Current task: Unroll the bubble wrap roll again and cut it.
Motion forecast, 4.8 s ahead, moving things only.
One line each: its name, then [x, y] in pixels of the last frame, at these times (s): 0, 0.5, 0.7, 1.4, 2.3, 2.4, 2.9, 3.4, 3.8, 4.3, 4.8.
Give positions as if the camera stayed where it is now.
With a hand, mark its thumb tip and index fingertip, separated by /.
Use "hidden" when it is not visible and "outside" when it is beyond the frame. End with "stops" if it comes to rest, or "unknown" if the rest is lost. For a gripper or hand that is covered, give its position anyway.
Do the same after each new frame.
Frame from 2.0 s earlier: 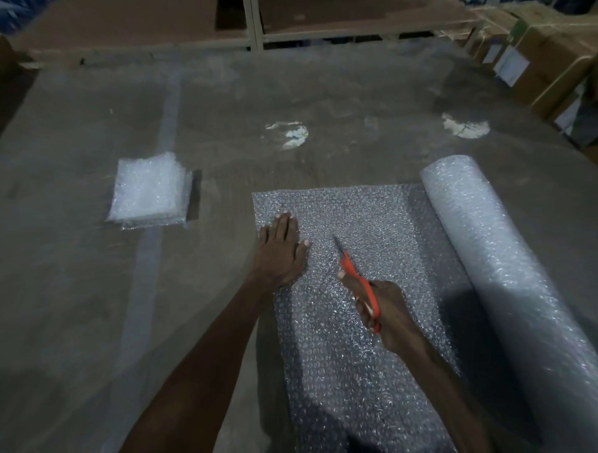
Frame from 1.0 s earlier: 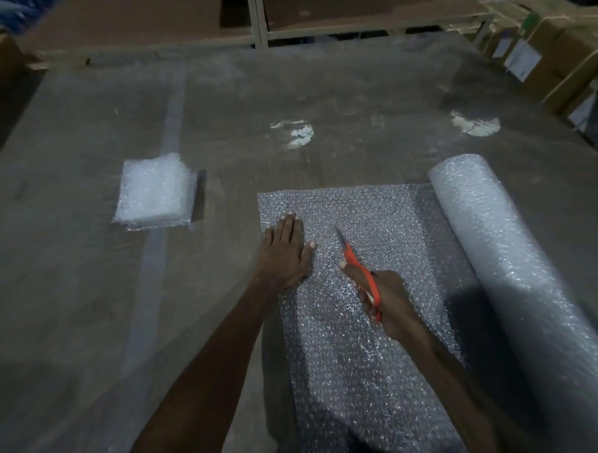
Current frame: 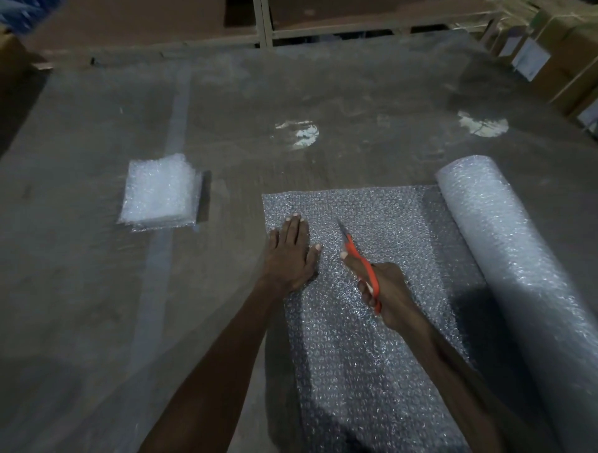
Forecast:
orange-handled scissors: [359, 258] [356, 252] [355, 250] [351, 242] [348, 233] [348, 230] [345, 224] [343, 219] [343, 217] stops
left hand: [316, 244]/[302, 219] [316, 244]/[302, 220] [315, 243]/[301, 219] [307, 222]/[295, 200] stops
right hand: [342, 259]/[351, 281] [340, 251]/[346, 273] [340, 253]/[348, 273] [335, 243]/[342, 264] [334, 236]/[340, 254] [332, 231]/[341, 250] [331, 226]/[339, 244] [327, 220]/[335, 239] [327, 219]/[336, 238] [328, 217]/[335, 237] [324, 213]/[332, 236]

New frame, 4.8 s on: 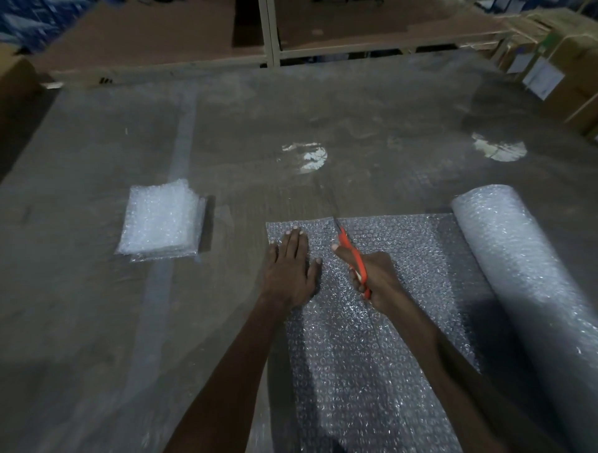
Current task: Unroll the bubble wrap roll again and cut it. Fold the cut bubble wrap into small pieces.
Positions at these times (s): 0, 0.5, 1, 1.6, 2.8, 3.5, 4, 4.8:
orange-handled scissors: [351, 248] [347, 256] [384, 285] [383, 287] [390, 293] stops
bubble wrap strip: hidden [328, 345] [351, 389] [328, 385] [266, 424] [266, 449] [262, 405] [270, 301]
left hand: [316, 257]/[301, 232] [308, 253]/[296, 230] [337, 356]/[321, 307] [328, 409]/[308, 356] outside/[238, 412] outside [228, 439]/[229, 435] [230, 260]/[226, 256]
right hand: [334, 248]/[342, 271] [346, 274]/[343, 276] [389, 309]/[400, 313] [391, 344]/[394, 329] outside outside [308, 434]/[305, 429] [293, 251]/[297, 247]

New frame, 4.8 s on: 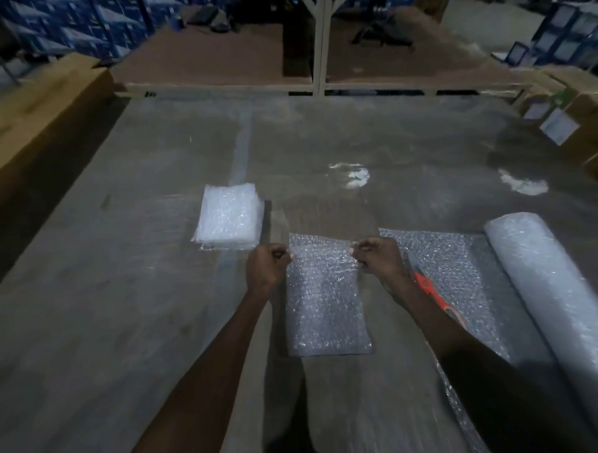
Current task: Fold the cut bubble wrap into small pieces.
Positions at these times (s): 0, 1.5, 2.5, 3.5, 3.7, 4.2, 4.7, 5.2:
bubble wrap strip: [326, 294] [321, 288] [320, 302] [317, 273] [316, 273] [319, 280] [326, 290] [356, 273]
left hand: [293, 255]/[288, 252] [307, 308]/[297, 276] [295, 332]/[300, 326] [294, 257]/[299, 244] [292, 261]/[300, 251] [294, 276]/[287, 273] [307, 300]/[297, 304] [347, 278]/[332, 266]
right hand: [349, 252]/[354, 249] [327, 306]/[336, 274] [353, 334]/[353, 327] [328, 254]/[338, 255] [328, 253]/[339, 255] [354, 265]/[359, 275] [337, 277]/[341, 276] [370, 259]/[366, 251]

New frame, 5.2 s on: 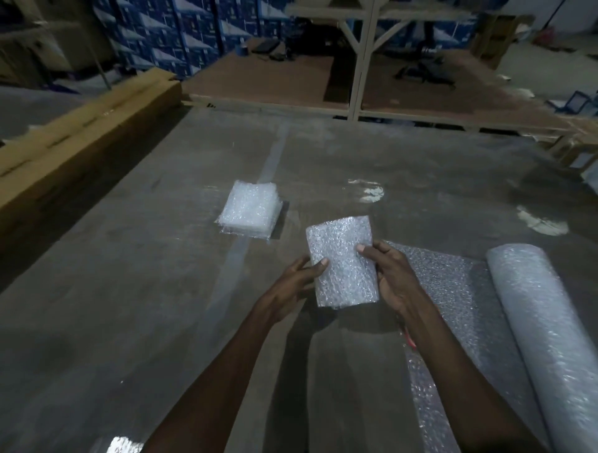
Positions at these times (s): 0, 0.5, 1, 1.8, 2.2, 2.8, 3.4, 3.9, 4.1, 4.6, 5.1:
bubble wrap strip: [342, 262] [348, 269] [260, 212] [244, 199] [248, 205] [250, 207] [251, 204] [245, 208] [247, 211] [237, 193] [238, 190]
stack of folded bubble wrap pieces: [251, 209] [251, 209] [251, 209] [251, 209] [251, 209] [251, 209] [250, 210] [246, 207] [248, 210] [237, 195] [237, 194]
left hand: [331, 262]/[325, 257] [325, 269]/[320, 270] [241, 209]/[240, 210] [230, 189]/[228, 188] [239, 203]/[237, 193] [238, 206]/[238, 194] [238, 207]/[237, 193] [233, 212]/[238, 192] [236, 217]/[239, 196] [232, 202]/[236, 203] [232, 195]/[242, 203]
right hand: [355, 251]/[354, 246] [367, 259]/[366, 254] [279, 212]/[283, 209] [260, 187]/[273, 183] [253, 204]/[263, 193] [258, 200]/[280, 200] [251, 206]/[258, 204] [251, 212]/[260, 196] [253, 216]/[262, 199] [254, 200]/[258, 194] [248, 198]/[256, 192]

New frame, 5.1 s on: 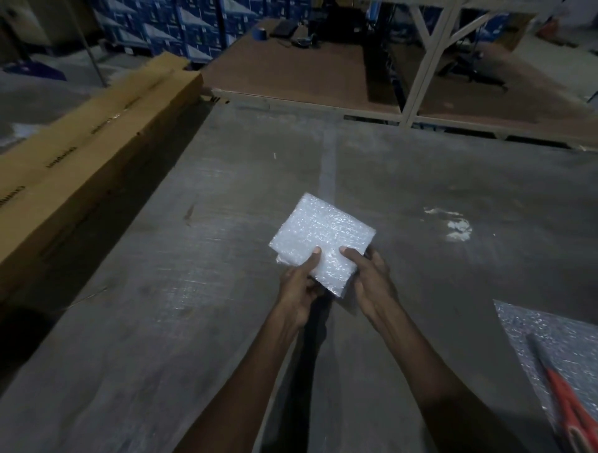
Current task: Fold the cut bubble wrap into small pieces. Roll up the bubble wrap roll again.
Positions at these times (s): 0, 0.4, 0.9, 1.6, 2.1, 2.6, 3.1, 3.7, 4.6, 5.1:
orange-handled scissors: [563, 396] [563, 396] [563, 396] [563, 396] [563, 396] [563, 396] [544, 384] [533, 373] [479, 399] [481, 415]
left hand: [321, 251]/[326, 256] [301, 232]/[303, 239] [291, 221]/[294, 222] [310, 247]/[306, 226] [308, 247]/[303, 225] [342, 288]/[334, 257] [542, 445]/[506, 387] outside outside/[522, 438] outside/[573, 439]
right hand: [338, 253]/[344, 241] [343, 251]/[344, 244] [340, 243]/[346, 241] [324, 251]/[338, 233] [323, 250]/[338, 226] [382, 293]/[397, 263] outside/[592, 408] outside outside outside

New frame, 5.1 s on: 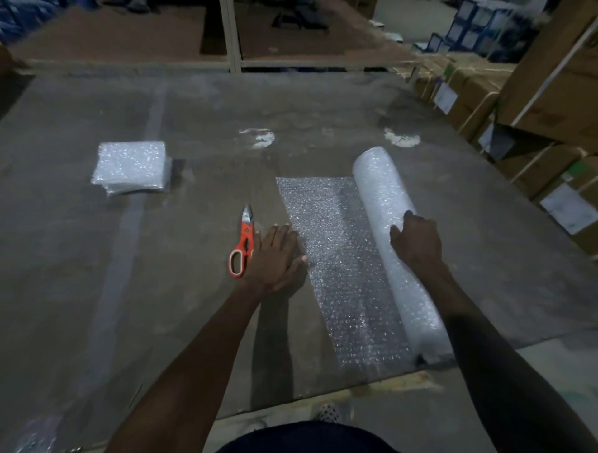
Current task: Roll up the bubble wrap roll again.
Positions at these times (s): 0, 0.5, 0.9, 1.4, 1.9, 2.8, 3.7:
bubble wrap roll: [400, 243] [384, 247] [364, 250] [331, 249] [330, 232] [331, 194] [275, 137]
left hand: [304, 255]/[293, 233] [347, 218]/[348, 195] [351, 215]/[361, 198] [333, 218]/[340, 206] [302, 224]/[313, 196] [299, 217]/[299, 181] [238, 169]/[239, 136]
right hand: [396, 229]/[411, 220] [360, 243]/[370, 216] [351, 247]/[370, 222] [322, 264]/[356, 235] [327, 266]/[349, 222] [346, 228]/[353, 194] [296, 167]/[290, 131]

